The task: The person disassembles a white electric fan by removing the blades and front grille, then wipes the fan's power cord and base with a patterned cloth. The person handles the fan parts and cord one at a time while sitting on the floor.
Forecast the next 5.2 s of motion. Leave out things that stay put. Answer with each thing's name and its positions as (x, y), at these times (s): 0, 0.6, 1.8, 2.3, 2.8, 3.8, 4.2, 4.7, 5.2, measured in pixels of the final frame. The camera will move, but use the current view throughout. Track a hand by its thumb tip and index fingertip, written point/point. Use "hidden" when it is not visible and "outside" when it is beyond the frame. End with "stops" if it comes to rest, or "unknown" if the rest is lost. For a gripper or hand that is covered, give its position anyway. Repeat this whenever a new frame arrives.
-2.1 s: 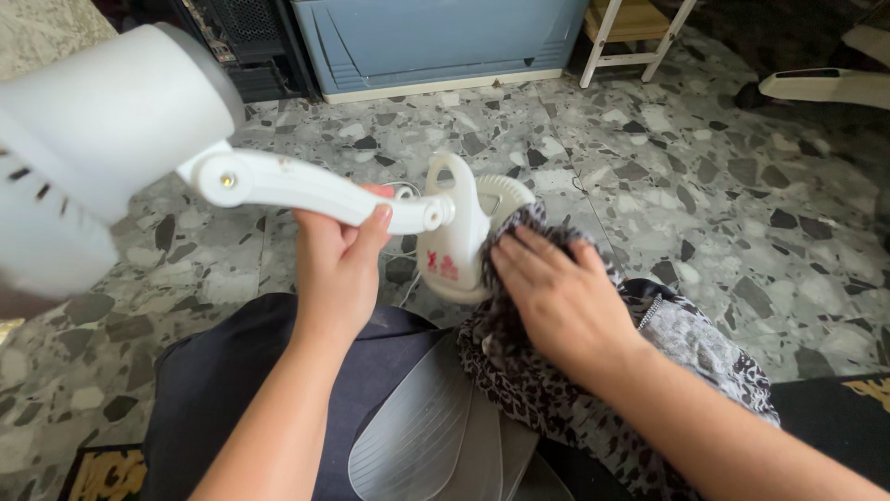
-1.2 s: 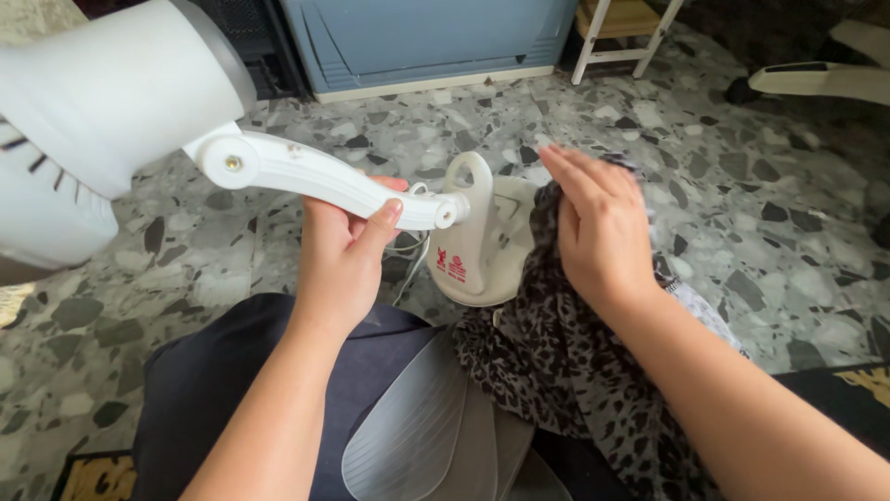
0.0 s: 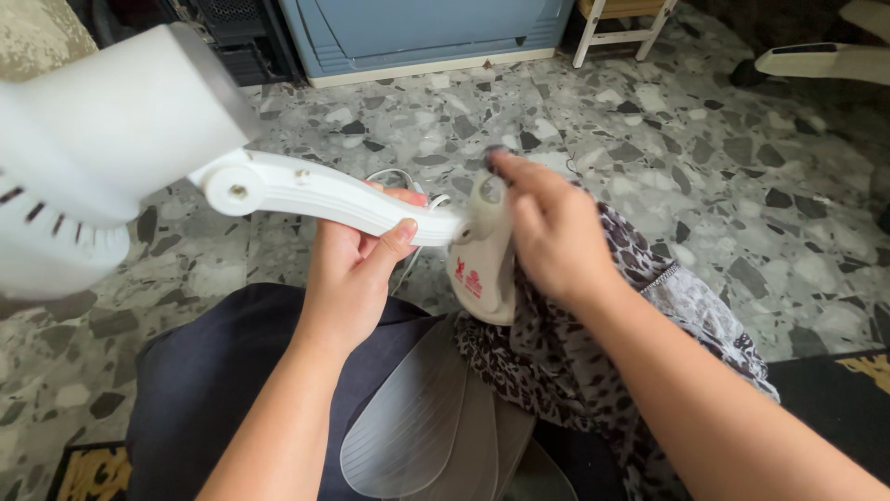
white electric fan body with clip base: (288, 185) (299, 178) (271, 178) (308, 173) (274, 169) (239, 155) (232, 144) (275, 164) (352, 190)
gray leopard-print cloth: (605, 334) (608, 342) (586, 312) (587, 332) (605, 343) (632, 342) (632, 344) (613, 316) (606, 318)
left hand: (410, 229)/(398, 208) (410, 224)/(391, 197) (400, 219)/(390, 195) (426, 229)/(415, 206) (405, 218)/(388, 198) (380, 190)/(357, 166) (372, 182)/(352, 164) (402, 197)/(387, 176) (384, 192)/(378, 156)
right hand: (521, 192)/(500, 159) (538, 193)/(535, 183) (607, 175)/(592, 172) (523, 199)/(560, 152) (541, 263)/(514, 255) (534, 295)/(497, 241) (537, 297)/(506, 243) (477, 300)/(442, 215) (453, 249)/(457, 191)

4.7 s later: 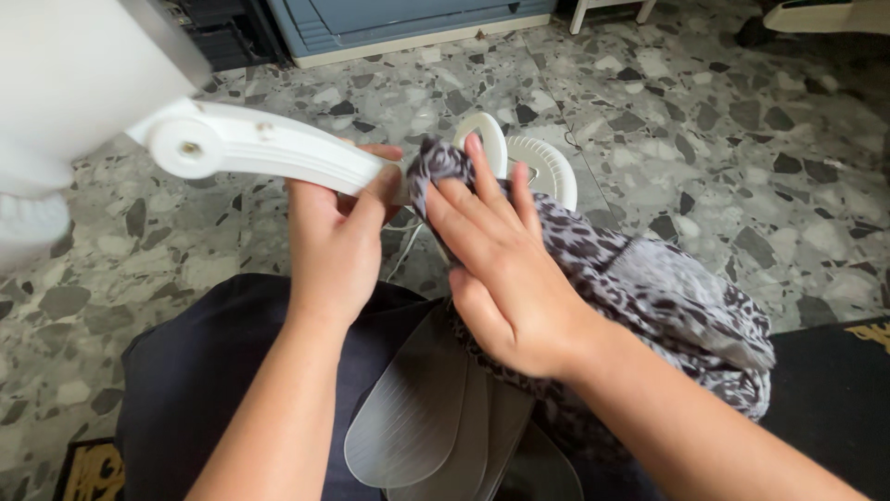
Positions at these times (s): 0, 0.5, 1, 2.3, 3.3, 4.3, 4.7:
white electric fan body with clip base: (250, 142) (336, 168) (352, 159) (382, 163) (400, 159) (403, 169) (419, 180)
left hand: (389, 174)/(372, 152) (368, 169)/(362, 131) (353, 151)/(349, 121) (367, 151)/(362, 117) (388, 148)/(390, 113) (390, 165)/(390, 130) (410, 180)/(403, 141)
right hand: (470, 280)/(429, 191) (446, 228)/(448, 166) (434, 251)/(414, 197) (515, 248)/(510, 176) (529, 239)/(489, 161) (538, 228)/(545, 188) (474, 224)/(470, 138)

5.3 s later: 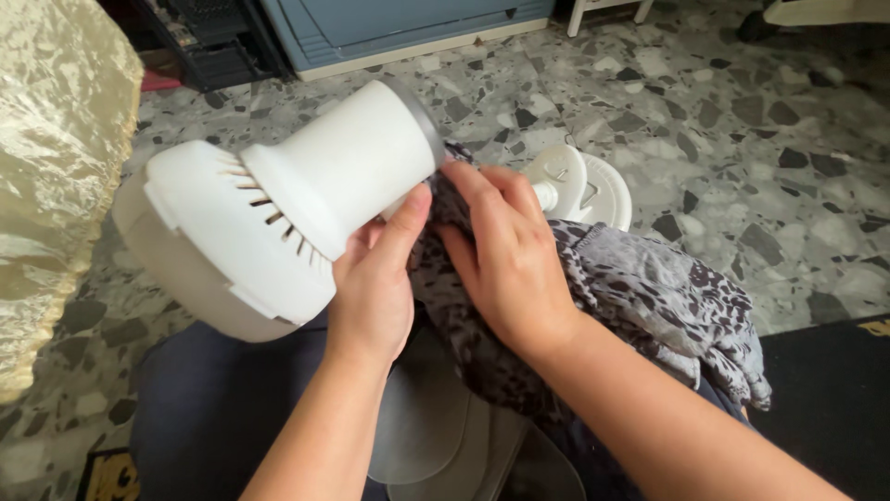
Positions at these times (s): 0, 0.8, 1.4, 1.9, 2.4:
white electric fan body with clip base: (414, 192) (361, 126) (444, 176) (506, 137) (542, 133)
gray leopard-print cloth: (598, 289) (614, 310) (600, 321) (557, 315) (502, 305)
left hand: (413, 196)/(407, 161) (325, 121)/(321, 78) (396, 162)/(399, 149) (456, 318)/(448, 307) (327, 246)/(349, 245)
right hand: (447, 229)/(455, 163) (457, 321)/(452, 251) (515, 165)/(493, 178) (568, 115)/(553, 141) (611, 116)/(598, 135)

